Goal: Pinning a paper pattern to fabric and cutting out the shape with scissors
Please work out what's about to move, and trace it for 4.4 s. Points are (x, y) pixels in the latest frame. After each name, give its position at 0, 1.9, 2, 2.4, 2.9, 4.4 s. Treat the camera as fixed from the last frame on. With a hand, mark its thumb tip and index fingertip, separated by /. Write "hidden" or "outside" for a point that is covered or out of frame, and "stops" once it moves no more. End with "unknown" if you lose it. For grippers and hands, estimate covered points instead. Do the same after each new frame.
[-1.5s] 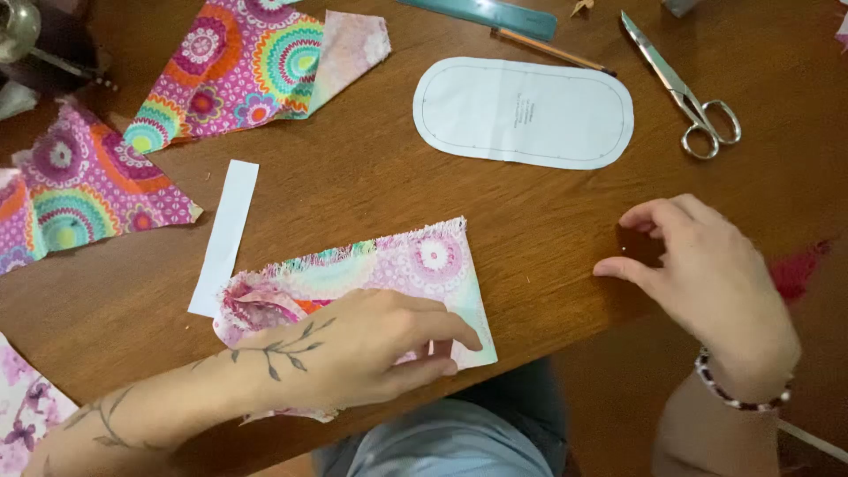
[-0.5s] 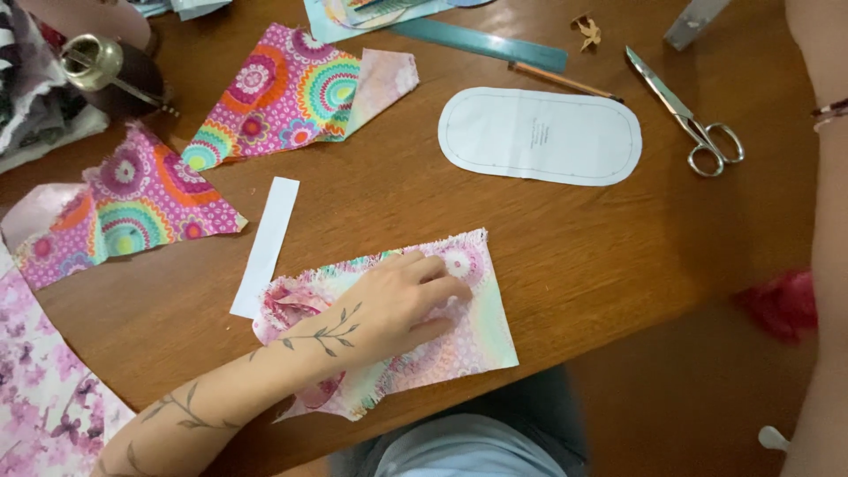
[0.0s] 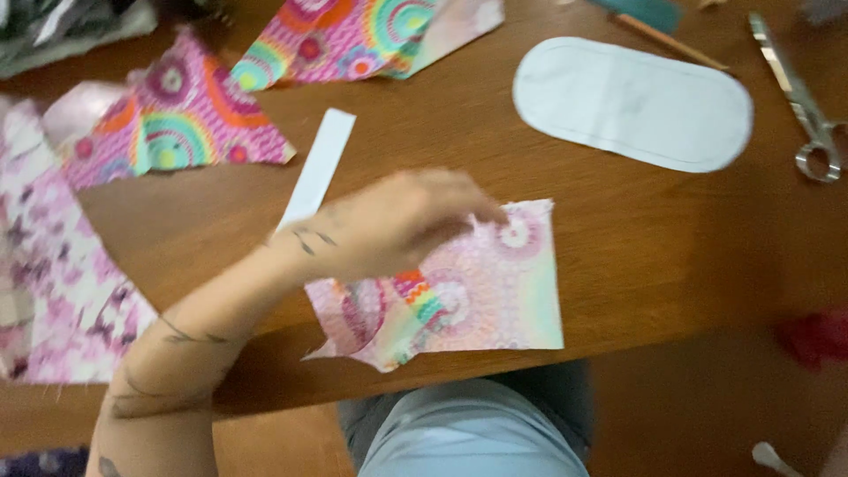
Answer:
pink mandala-print fabric piece with frayed edge: (477, 285) (515, 278) (515, 279) (511, 283) (511, 282) (462, 268)
silver metal scissors: (803, 109) hidden (639, 300) (460, 391) (421, 347) (564, 243)
narrow pink fabric offcut: (364, 318) (273, 291) (271, 311) (251, 332) (274, 339) (275, 292)
left hand: (467, 231)/(504, 226) (334, 296)/(326, 258) (338, 294)/(329, 256) (333, 311)/(295, 300) (346, 328)/(349, 335) (343, 242)/(354, 239)

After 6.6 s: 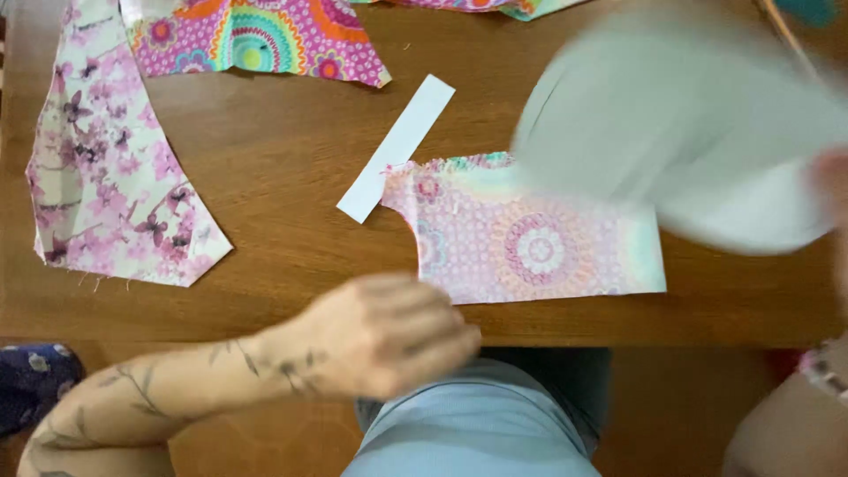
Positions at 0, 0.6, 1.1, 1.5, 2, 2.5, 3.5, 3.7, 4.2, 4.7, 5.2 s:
white oval paper pattern: (682, 130) (543, 227) (551, 224) (546, 222) (546, 219) (536, 215) (520, 212) (520, 208) (527, 215) (522, 222) (506, 224)
left hand: (463, 350)/(471, 337) (548, 356)/(542, 271) (553, 358)/(541, 267) (552, 356)/(542, 267) (551, 349)/(542, 265) (528, 318)/(528, 264) (559, 366)/(536, 248) (558, 356)/(527, 234) (447, 262)/(476, 211) (446, 249)/(440, 228) (437, 253)/(423, 232)
right hand: outside/(833, 175) (614, 221)/(639, 190) (613, 205)/(663, 169) (595, 271)/(598, 220) (555, 257)/(589, 215) (544, 265)/(585, 196) (536, 274)/(583, 196) (534, 277)/(584, 195) (533, 281)/(586, 199) (526, 282)/(582, 200) (533, 285)/(584, 204)

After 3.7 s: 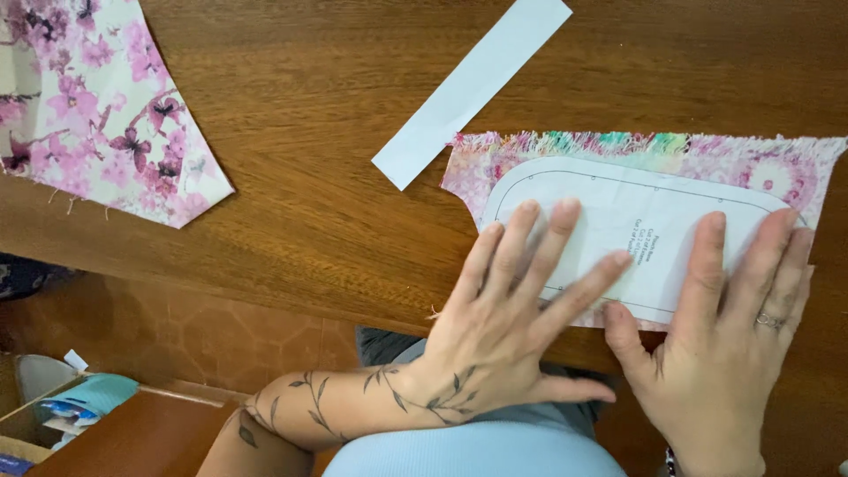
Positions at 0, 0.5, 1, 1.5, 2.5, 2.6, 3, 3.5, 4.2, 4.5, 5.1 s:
white oval paper pattern: (643, 240) (639, 243) (637, 247) (625, 247) (640, 247) (642, 247) (646, 249) (649, 251) (650, 247) (633, 237) (650, 240)
left hand: (617, 406)/(623, 257) (505, 268)/(561, 212) (506, 247)/(505, 222) (497, 257)/(484, 227) (518, 263)/(576, 245) (526, 265)/(575, 245) (532, 267)/(574, 240) (538, 267)/(583, 238) (540, 263)/(582, 235) (620, 254)/(629, 256) (622, 301)/(705, 255)
right hand: (611, 305)/(718, 218) (608, 309)/(716, 221) (599, 309)/(713, 225) (602, 307)/(707, 225) (730, 320)/(801, 255) (731, 320)/(800, 259) (730, 316)/(804, 255) (733, 318)/(804, 260) (741, 316)/(785, 266) (739, 310)/(778, 260) (738, 277)/(713, 226)

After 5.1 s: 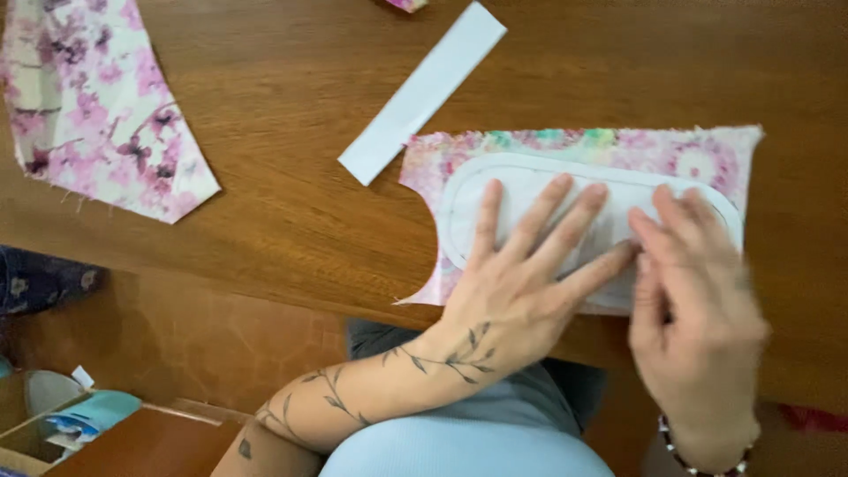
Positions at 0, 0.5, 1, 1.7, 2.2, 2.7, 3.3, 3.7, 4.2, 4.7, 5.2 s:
pink mandala-print fabric piece with frayed edge: (583, 220) (583, 220) (583, 220) (575, 220) (637, 179) (641, 179) (644, 180) (644, 182) (645, 182) (642, 178) (628, 219)
white oval paper pattern: (590, 231) (580, 224) (580, 224) (581, 232) (642, 189) (641, 190) (644, 190) (644, 189) (642, 189) (640, 186) (627, 227)
left hand: (570, 289)/(634, 240) (583, 279)/(579, 192) (579, 274)/(586, 187) (568, 283)/(603, 233) outside/(693, 467) outside/(674, 455) outside/(669, 471) outside outside/(632, 438) outside/(651, 431) outside
right hand: (657, 256)/(636, 212) (587, 267)/(632, 186) (576, 271)/(632, 183) (575, 273)/(635, 185) (634, 238)/(727, 155) (630, 239)/(727, 164) (632, 241)/(725, 170) (632, 241)/(723, 169) (630, 240)/(722, 163) (632, 235)/(724, 155) (619, 276)/(704, 198)

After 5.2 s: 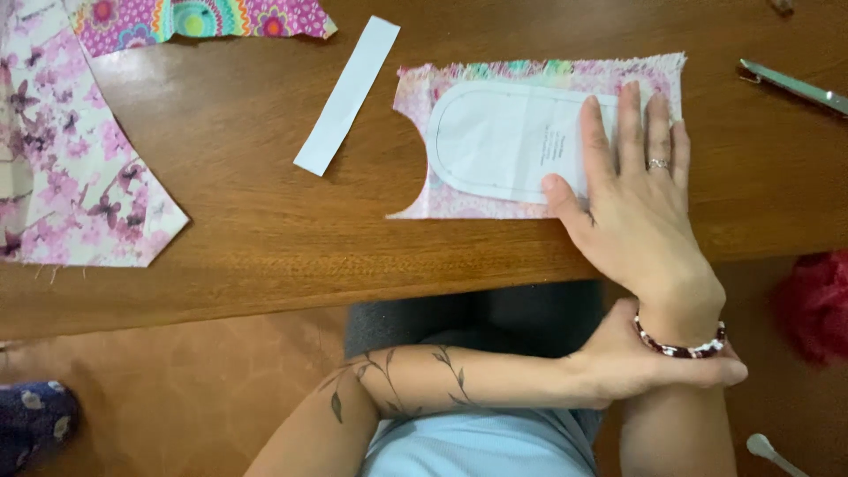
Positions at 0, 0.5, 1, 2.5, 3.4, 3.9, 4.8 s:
pink mandala-print fabric piece with frayed edge: (546, 140) (553, 155) stops
white oval paper pattern: (546, 143) (553, 157) (551, 157) (559, 159) stops
left hand: (733, 370)/(718, 342) (682, 321)/(718, 276) (579, 230)/(619, 182) (571, 288)/(576, 138) stops
right hand: (553, 181)/(592, 99) (555, 200)/(596, 117) (570, 203)/(600, 120) (560, 196)/(603, 109) stops

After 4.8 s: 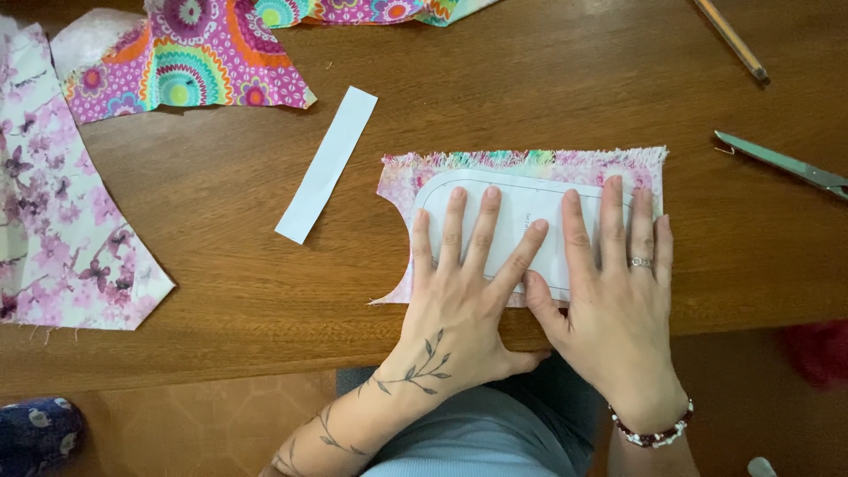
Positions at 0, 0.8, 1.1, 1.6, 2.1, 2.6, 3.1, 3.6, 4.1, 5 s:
left hand: (543, 357)/(544, 222) (542, 360)/(543, 223) (535, 355)/(542, 222) (540, 365)/(538, 221) (541, 361)/(534, 221) (539, 361)/(533, 223) (542, 361)/(536, 220) (534, 368)/(539, 221) (541, 355)/(543, 220) (571, 372)/(540, 216)
right hand: (530, 276)/(570, 192) (529, 277)/(569, 194) (530, 274)/(569, 193) (526, 274)/(564, 193) (527, 275)/(568, 193) (530, 275)/(567, 195) (526, 272)/(564, 193) (527, 277)/(567, 193) (530, 272)/(567, 193) (528, 272)/(549, 198)

